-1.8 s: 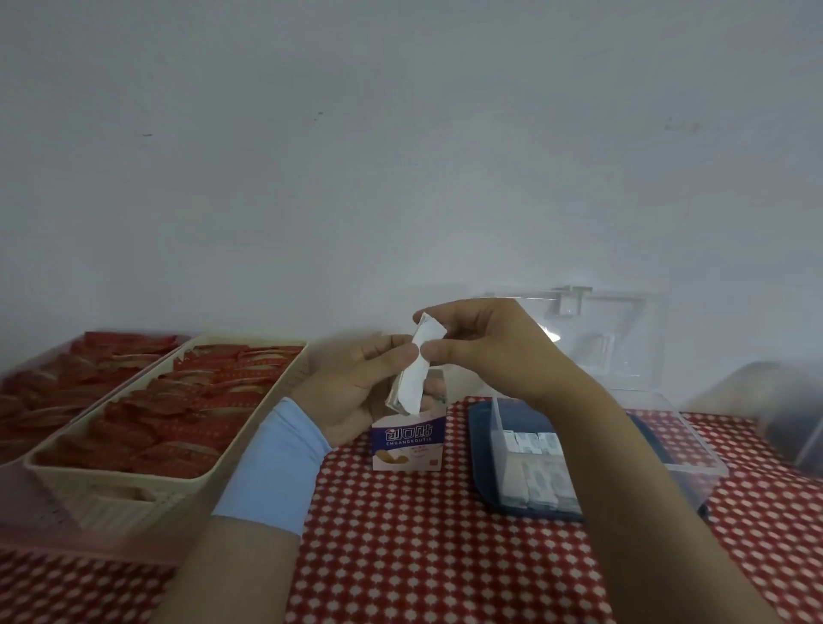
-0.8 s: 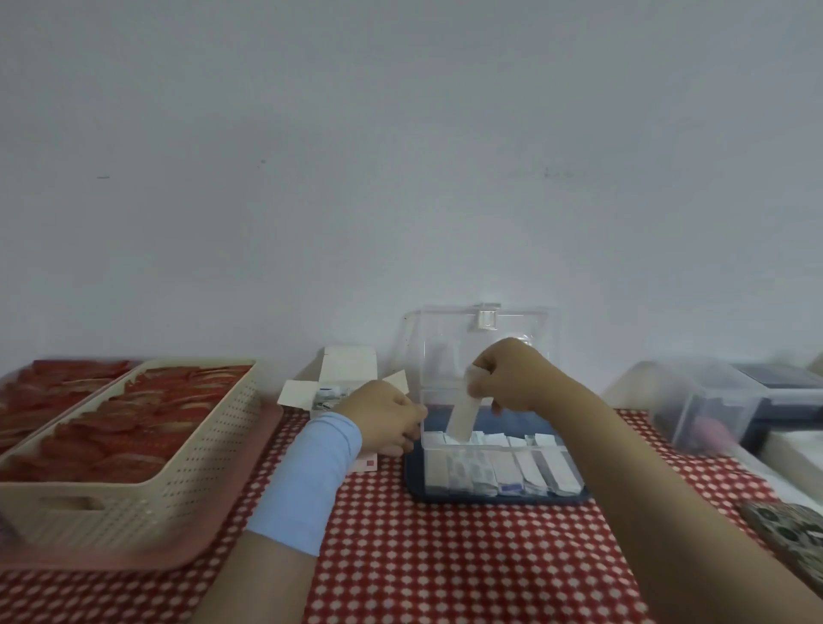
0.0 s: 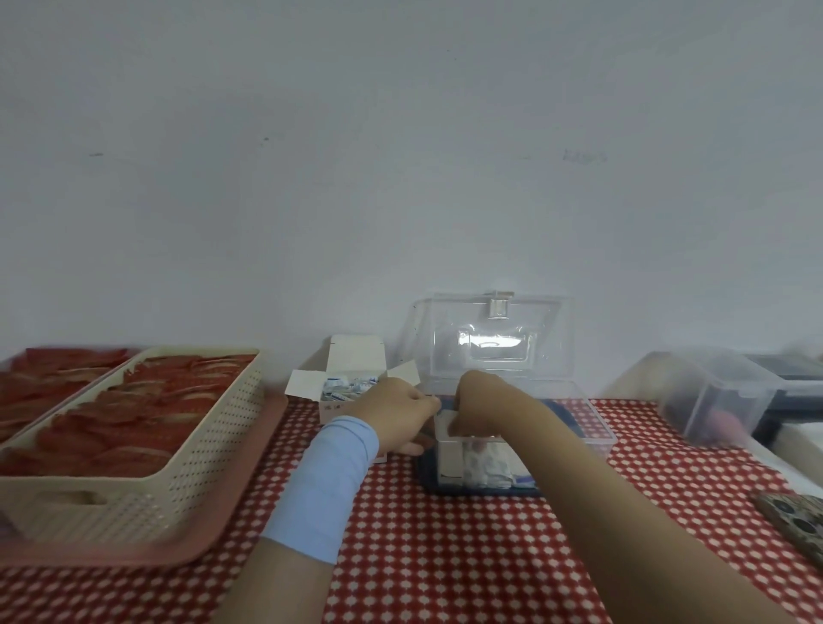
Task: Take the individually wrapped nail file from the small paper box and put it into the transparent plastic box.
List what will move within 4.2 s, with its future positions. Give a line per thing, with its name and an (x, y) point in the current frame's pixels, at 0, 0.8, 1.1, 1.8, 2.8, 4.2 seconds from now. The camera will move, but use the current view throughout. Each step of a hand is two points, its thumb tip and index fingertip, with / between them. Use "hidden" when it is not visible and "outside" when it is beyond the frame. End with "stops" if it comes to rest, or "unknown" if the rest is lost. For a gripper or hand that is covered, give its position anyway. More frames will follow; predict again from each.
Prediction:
bundle of blue-printed wrapped nail files: hidden hidden hidden hidden (351, 362) (343, 348)
left hand: (437, 403)/(439, 419) (434, 398)/(434, 413) (349, 347)/(363, 347) (339, 373)/(354, 361) (345, 331)/(353, 345) (345, 331)/(365, 339)
right hand: (453, 423)/(461, 417) (458, 424)/(463, 415) (426, 342)/(421, 353) (368, 376)/(364, 376) (378, 328)/(371, 339) (323, 394)/(347, 349)

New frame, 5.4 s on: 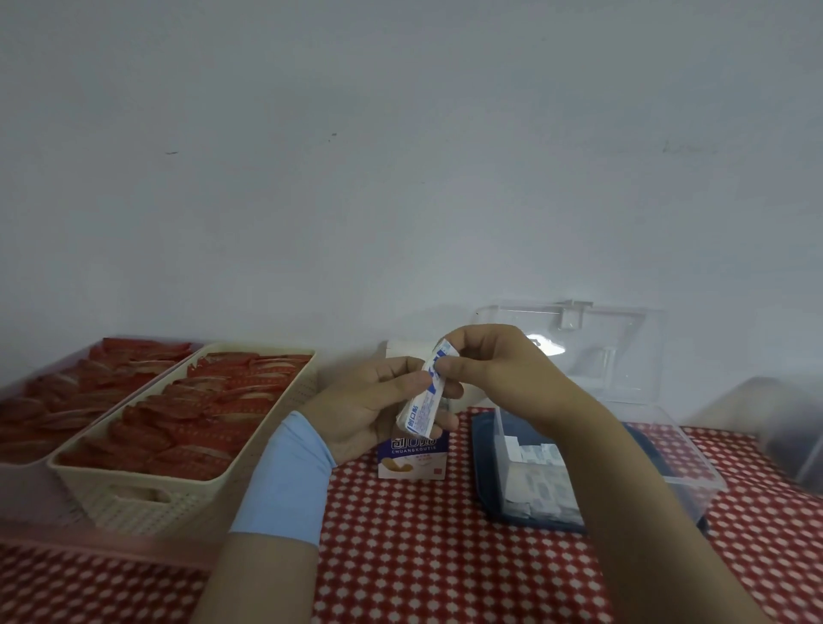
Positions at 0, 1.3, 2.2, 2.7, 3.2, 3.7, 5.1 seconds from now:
bundle of blue-printed wrapped nail files: (427, 389) (545, 450) (534, 466) stops
left hand: (429, 374)/(448, 377) (506, 430)/(497, 449) (499, 445)/(489, 456) (472, 379)/(475, 398) (390, 389)/(400, 376) (399, 373)/(412, 364) (396, 354)/(394, 364)
right hand: (441, 360)/(438, 370) (555, 445)/(554, 449) (541, 456)/(546, 439) (547, 387)/(544, 397) (428, 384)/(420, 387) (430, 376)/(435, 380) (431, 405)/(419, 397)

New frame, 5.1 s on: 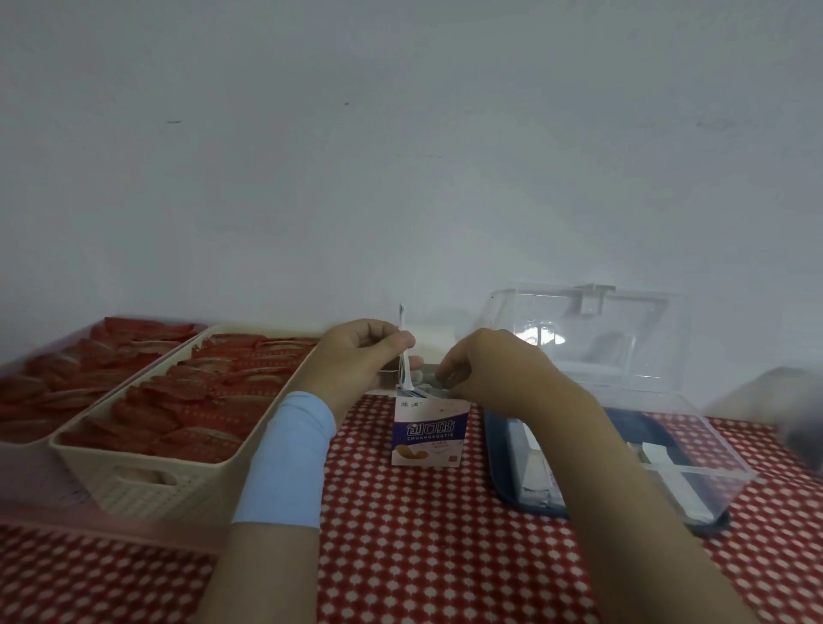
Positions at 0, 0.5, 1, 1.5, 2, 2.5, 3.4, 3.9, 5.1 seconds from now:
bundle of white wrapped nail files: (404, 351) (408, 348) (402, 328) (423, 337) (422, 338) (405, 330) (375, 311) (434, 331) (609, 394)
left hand: (411, 337)/(409, 347) (423, 335)/(413, 344) (407, 317)/(402, 324) (416, 317)/(424, 327) (421, 310)/(437, 322) (395, 306)/(423, 307) (371, 302)/(379, 308) (427, 322)/(451, 328) (612, 383)/(609, 385)
right hand: (445, 390)/(433, 382) (458, 351)/(446, 337) (476, 311)/(453, 311) (458, 292)/(442, 264) (429, 293)/(418, 265) (386, 357)/(404, 330) (419, 347)/(419, 359) (409, 387)/(442, 343) (627, 363)/(623, 367)

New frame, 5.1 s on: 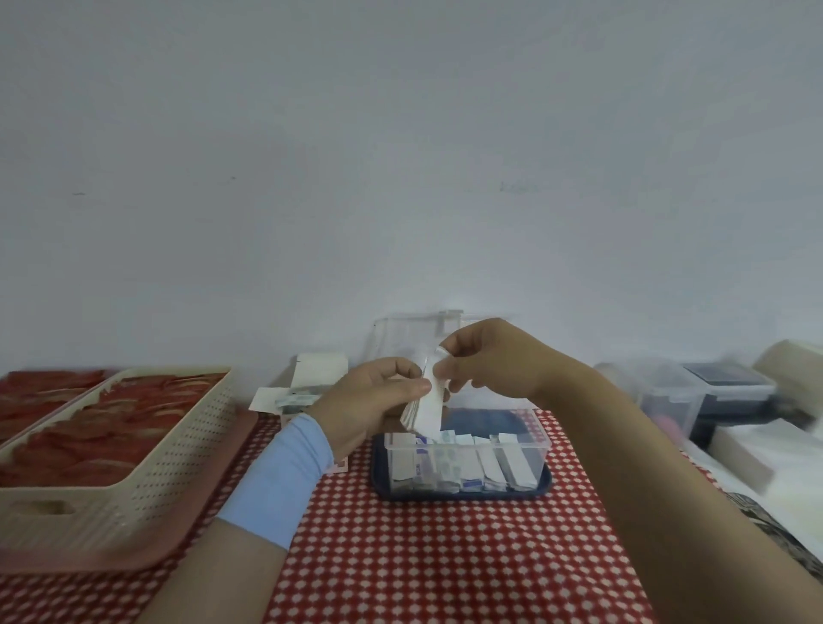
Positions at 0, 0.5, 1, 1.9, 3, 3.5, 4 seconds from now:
bundle of white wrapped nail files: (428, 392) (466, 402) (449, 449) (450, 458) hidden hidden hidden
left hand: (429, 384)/(432, 386) (429, 382)/(436, 394) (432, 439)/(428, 450) (444, 454)/(444, 455) (295, 385)/(308, 380) (285, 358)/(284, 364) (267, 347)/(275, 350)
right hand: (438, 368)/(435, 371) (466, 371)/(469, 381) (442, 434)/(454, 437) (454, 431)/(465, 438) (303, 393)/(311, 400) (290, 366)/(290, 387) (310, 401)/(333, 399)

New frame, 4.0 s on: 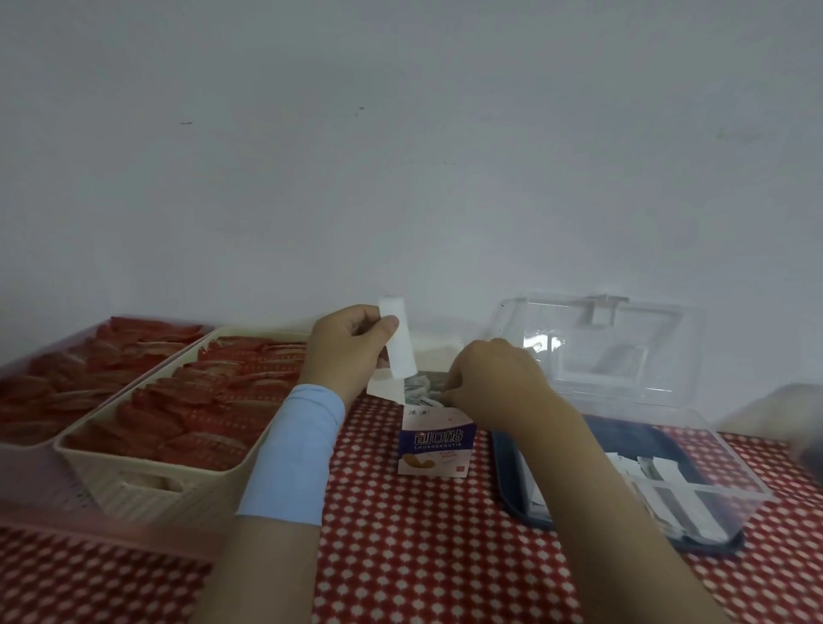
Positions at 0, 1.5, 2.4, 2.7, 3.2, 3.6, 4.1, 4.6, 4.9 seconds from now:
bundle of pale patterned wrapped nail files: (397, 337) (430, 352) (398, 339) (400, 341) (430, 350) (441, 348) (428, 341) (444, 338) (505, 362)
left hand: (387, 321)/(397, 326) (423, 331)/(442, 343) (398, 330)/(405, 341) (404, 335)/(401, 346) (419, 333)/(431, 342) (427, 336)/(450, 343) (419, 323)/(441, 328) (438, 326)/(454, 330) (490, 350)/(503, 349)
right hand: (429, 389)/(451, 389) (423, 335)/(434, 263) (437, 393)/(434, 382) (463, 368)/(448, 355) (459, 322)/(438, 312) (445, 310)/(435, 292) (394, 412)/(429, 367) (403, 398)/(453, 365) (486, 346)/(498, 346)

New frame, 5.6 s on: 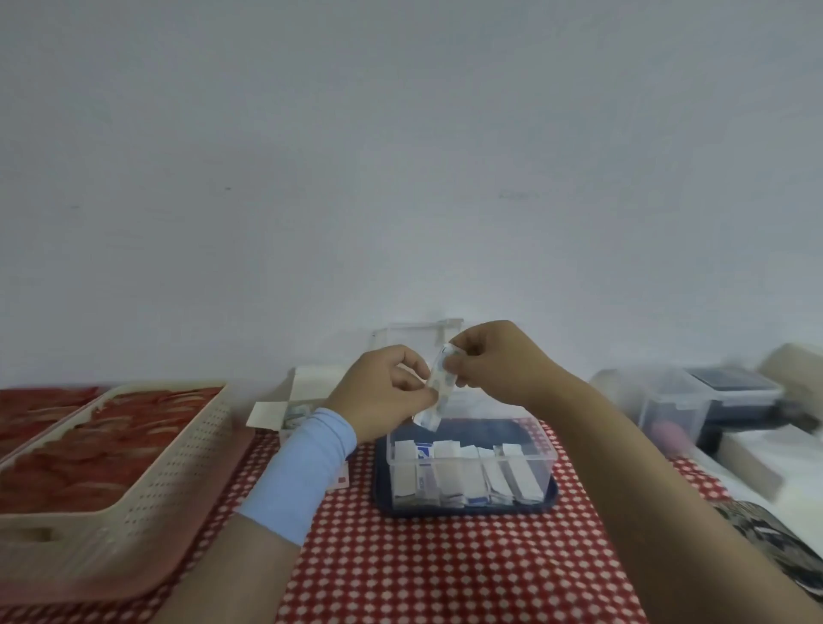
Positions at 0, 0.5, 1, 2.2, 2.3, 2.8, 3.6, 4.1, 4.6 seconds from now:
bundle of pale patterned wrapped nail files: (437, 386) (481, 418) (470, 461) (470, 466) (470, 466) hidden hidden hidden hidden
bundle of pale patterned wrapped nail files: hidden hidden hidden hidden hidden hidden (312, 402) (290, 385) (284, 386)
left hand: (433, 393)/(427, 379) (482, 444)/(463, 438) (464, 512)/(439, 480) (383, 377)/(391, 371) (340, 371)/(350, 368) (291, 401)/(303, 393) (302, 396)/(305, 395) (289, 370)/(312, 373) (281, 372)/(302, 373)
right hand: (450, 358)/(445, 369) (486, 392)/(485, 403) (469, 449)/(471, 449) (442, 370)/(431, 376) (412, 367)/(398, 371) (310, 404)/(302, 397) (317, 378)/(314, 383) (303, 352)/(291, 352) (294, 358)/(289, 341)

